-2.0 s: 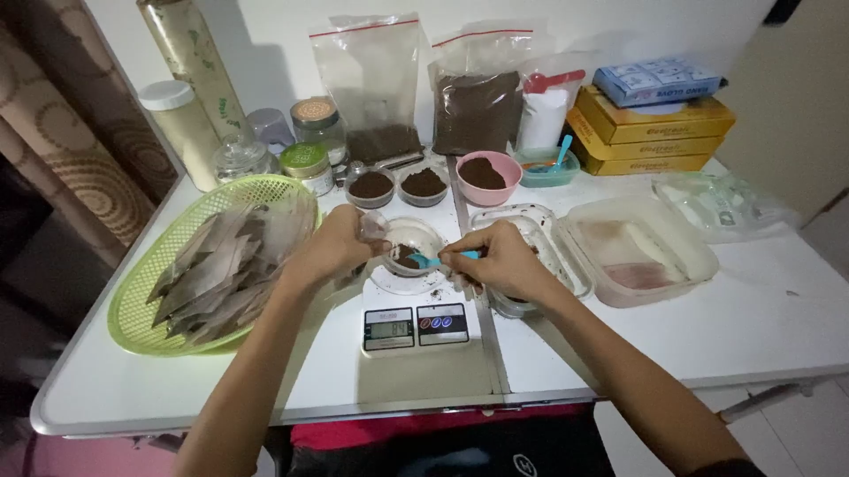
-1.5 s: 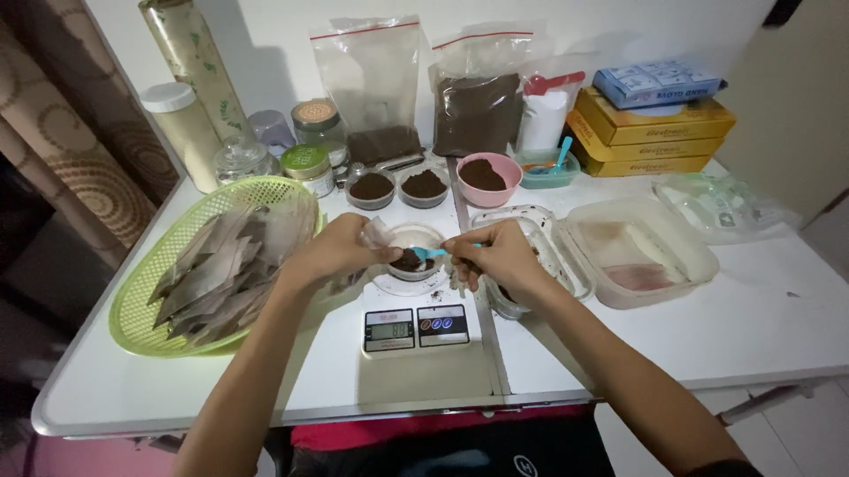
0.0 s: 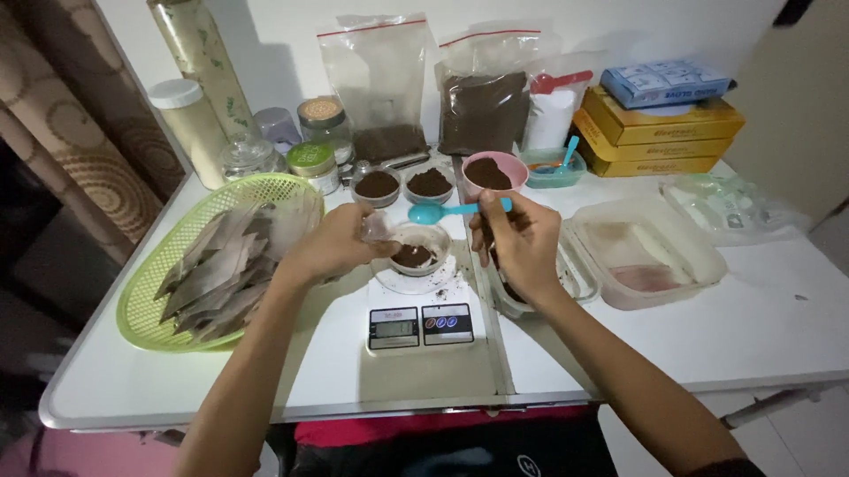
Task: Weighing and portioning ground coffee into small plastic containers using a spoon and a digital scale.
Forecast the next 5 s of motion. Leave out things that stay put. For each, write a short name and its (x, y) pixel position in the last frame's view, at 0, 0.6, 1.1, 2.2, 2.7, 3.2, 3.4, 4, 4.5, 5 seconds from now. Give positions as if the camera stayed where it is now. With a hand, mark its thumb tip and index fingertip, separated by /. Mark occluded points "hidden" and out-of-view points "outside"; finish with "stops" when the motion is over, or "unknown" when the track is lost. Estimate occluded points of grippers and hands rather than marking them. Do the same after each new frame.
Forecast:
turquoise plastic spoon: (456, 209) (427, 239) (430, 238) (439, 239) (445, 231) (439, 248) (436, 252) (435, 253) (441, 244) (449, 225)
small clear round plastic cup: (417, 249) (415, 248) (414, 245) (428, 236) (424, 237) (416, 231) (414, 230) (419, 241) stops
left hand: (397, 247)/(377, 230) (389, 244)/(378, 228) (387, 243)/(382, 221) (404, 231)/(402, 218) (397, 227)/(396, 214) (393, 225)/(384, 210) (391, 221)/(381, 211) (385, 225)/(383, 232) (385, 231)/(380, 237) (396, 225)/(392, 213)
right hand: (485, 190)/(469, 211) (437, 244)/(432, 235) (446, 252)/(437, 247) (453, 253)/(445, 252) (456, 245)/(449, 243) (446, 262)/(441, 260) (447, 262)/(436, 259) (446, 251)/(441, 250) (455, 243)/(450, 241) (469, 224)/(464, 222)

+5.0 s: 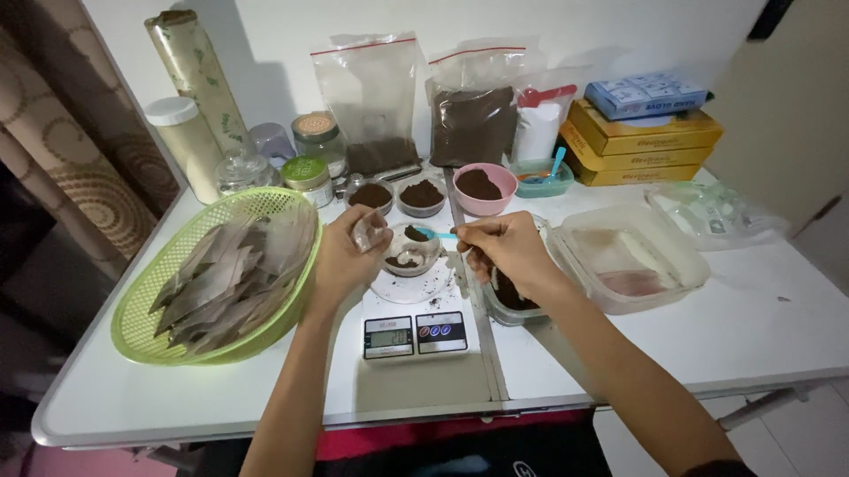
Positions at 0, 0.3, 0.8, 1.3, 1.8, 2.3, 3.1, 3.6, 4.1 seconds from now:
turquoise plastic spoon: (442, 235) (447, 228) (430, 248) (405, 252) (434, 217) (429, 234) (427, 241) (427, 237) (423, 253)
small clear plastic sachet: (367, 241) (375, 245) (383, 249) (387, 250) (367, 240) (369, 245) (372, 242) (371, 242) (371, 250)
left hand: (391, 235)/(386, 224) (399, 243)/(386, 230) (409, 261)/(399, 235) (413, 263)/(406, 238) (388, 238)/(381, 227) (390, 244)/(387, 236) (397, 238)/(391, 228) (395, 236)/(387, 227) (395, 237)/(387, 236)
right hand: (461, 233)/(457, 231) (469, 227)/(461, 225) (443, 244)/(438, 244) (412, 263)/(402, 260) (454, 220)/(441, 211) (443, 243)/(432, 237) (446, 256)/(435, 254) (445, 251)/(433, 250) (446, 265)/(432, 266)

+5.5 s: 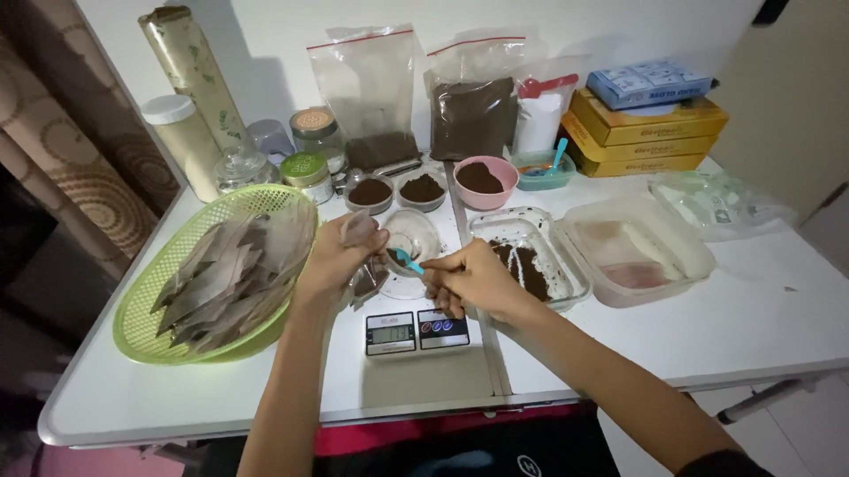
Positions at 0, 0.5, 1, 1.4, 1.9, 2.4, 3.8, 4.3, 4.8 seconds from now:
turquoise plastic spoon: (415, 266) (420, 260) (437, 246) (438, 240) (420, 255) (396, 259) (418, 259) (426, 234) (420, 259)
small clear plastic sachet: (363, 261) (361, 268) (359, 243) (370, 241) (385, 247) (387, 251) (368, 253) stops
left hand: (387, 237)/(379, 237) (392, 238)/(388, 249) (390, 234)/(378, 229) (399, 254)/(387, 228) (408, 264)/(399, 230) (401, 273)/(407, 242) (391, 238)/(385, 233) (389, 242)/(380, 241) (391, 246)/(382, 248)
right hand: (430, 281)/(419, 269) (434, 267)/(426, 256) (447, 253)/(439, 244) (451, 247)/(443, 236) (430, 257)/(422, 249) (411, 269)/(400, 266) (443, 268)/(432, 265) (451, 255)/(441, 253) (445, 266)/(434, 271)

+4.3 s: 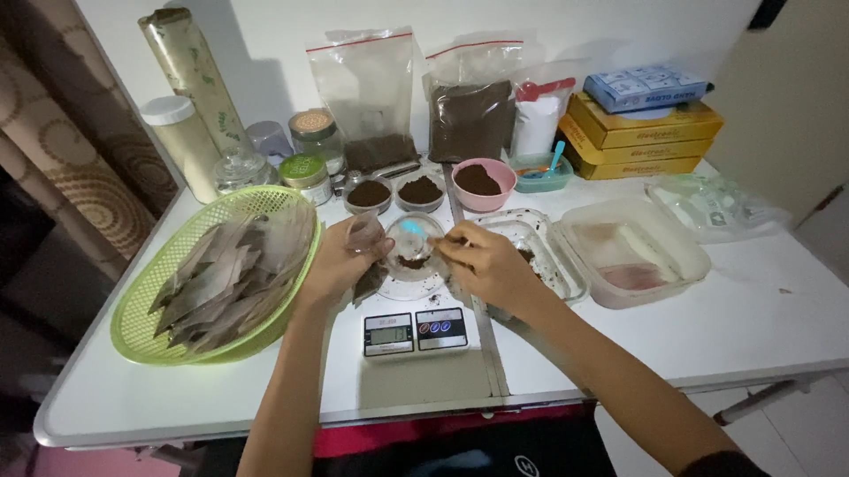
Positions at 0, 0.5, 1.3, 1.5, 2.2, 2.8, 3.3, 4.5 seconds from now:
turquoise plastic spoon: (426, 236) (420, 261) (424, 239) (428, 255) (577, 272) (564, 282) (555, 278) (555, 278)
small clear plastic sachet: (366, 254) (367, 257) (363, 255) (363, 254) (360, 252) (365, 248) (415, 251) (446, 251)
small clear round plastic cup: (414, 246) (414, 245) (413, 245) (414, 241) (406, 232) (412, 231) (465, 231) (508, 256)
left hand: (389, 243)/(380, 243) (390, 247)/(382, 249) (390, 242)/(381, 244) (388, 238)/(377, 239) (385, 236)/(375, 236) (394, 230)/(381, 237) (446, 235)/(434, 233) (482, 239)/(478, 234)
right hand: (450, 257)/(440, 254) (444, 268)/(433, 273) (451, 263)/(437, 258) (456, 274)/(446, 272) (585, 271)/(589, 281) (569, 272)/(574, 271) (556, 231)/(570, 222) (526, 307)/(495, 217)

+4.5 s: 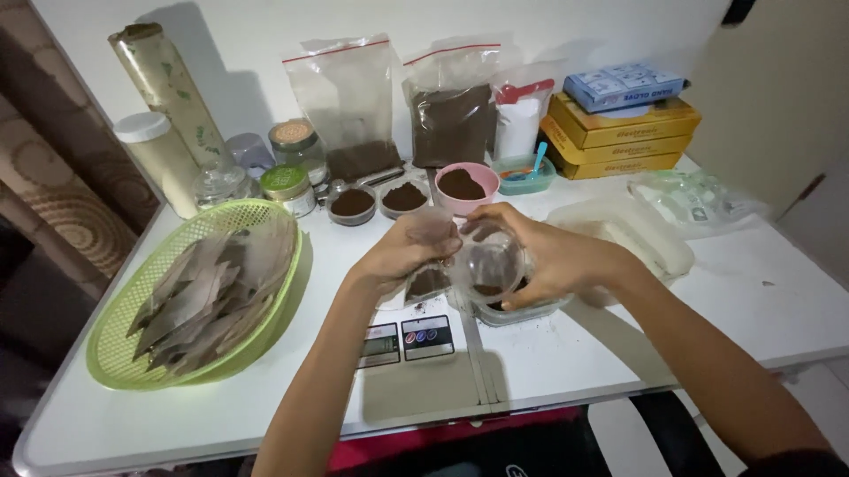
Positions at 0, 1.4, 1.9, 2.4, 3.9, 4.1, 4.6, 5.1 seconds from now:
turquoise plastic spoon: (521, 288) (521, 288) (521, 288) (521, 288) (521, 288) (521, 288) (531, 292) (512, 267)
small clear plastic sachet: (427, 258) (428, 238) (367, 220) (315, 231) (242, 227) (175, 196) hidden hidden
small clear round plastic cup: (487, 262) (430, 211) (439, 198) (396, 259) stops
clear rectangular container of coffee grounds: (520, 289) (520, 289) (520, 289) (520, 289) (520, 289) (520, 289) (520, 289) (499, 268)
left hand: (463, 245)/(458, 240) (459, 237)/(441, 211) (389, 217)/(388, 204) (340, 208)/(340, 196) (215, 213)/(205, 202) (140, 166)/(130, 168) (259, 191)/(253, 182) (484, 270)/(460, 269)
right hand: (508, 312)/(474, 223) (438, 218)/(387, 206) (437, 247)/(438, 157) (381, 304)/(408, 221) (292, 182)/(292, 179) (338, 198)/(338, 187) (547, 282)/(550, 274) (538, 276)/(547, 272)

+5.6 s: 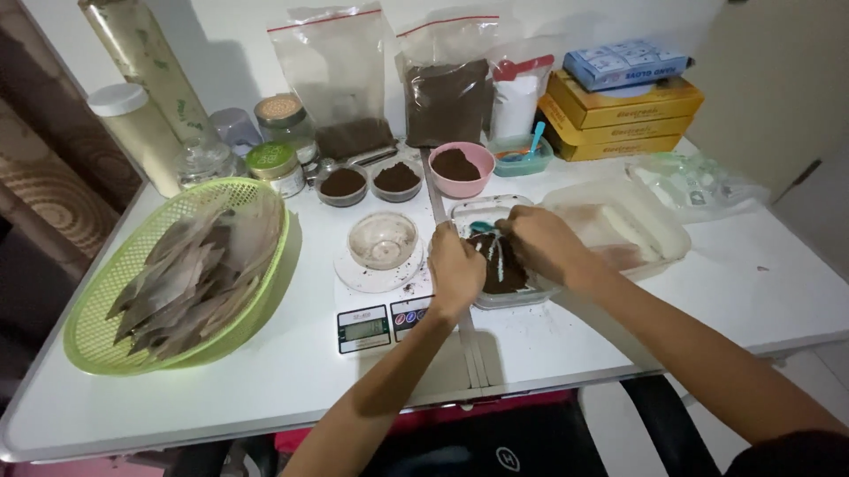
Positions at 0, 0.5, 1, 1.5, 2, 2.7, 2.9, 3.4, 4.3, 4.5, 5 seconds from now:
turquoise plastic spoon: (488, 228) (518, 205) (516, 202) (521, 210) (501, 236) (513, 280) (508, 282) (528, 250) (434, 203) (391, 225) (467, 191)
clear rectangular container of coffee grounds: (499, 253) (510, 245) (507, 246) (504, 242) (507, 244) (499, 235) (498, 238) (499, 245) stops
left hand: (464, 244)/(458, 233) (461, 241)/(451, 211) (462, 243)/(453, 215) (462, 240)/(452, 215) (460, 238)/(452, 212) (461, 232)/(448, 209) (461, 232)/(444, 204) (458, 233)/(448, 213) (458, 236)/(444, 217) (458, 230)/(446, 208) (457, 231)/(446, 217)
right hand: (515, 244)/(510, 235) (550, 225)/(528, 210) (539, 224)/(528, 218) (548, 228)/(541, 221) (527, 247)/(523, 246) (529, 281)/(523, 283) (526, 285)/(509, 277) (544, 245)/(532, 239) (455, 193)/(443, 191) (419, 229)/(415, 232) (495, 184)/(488, 177)

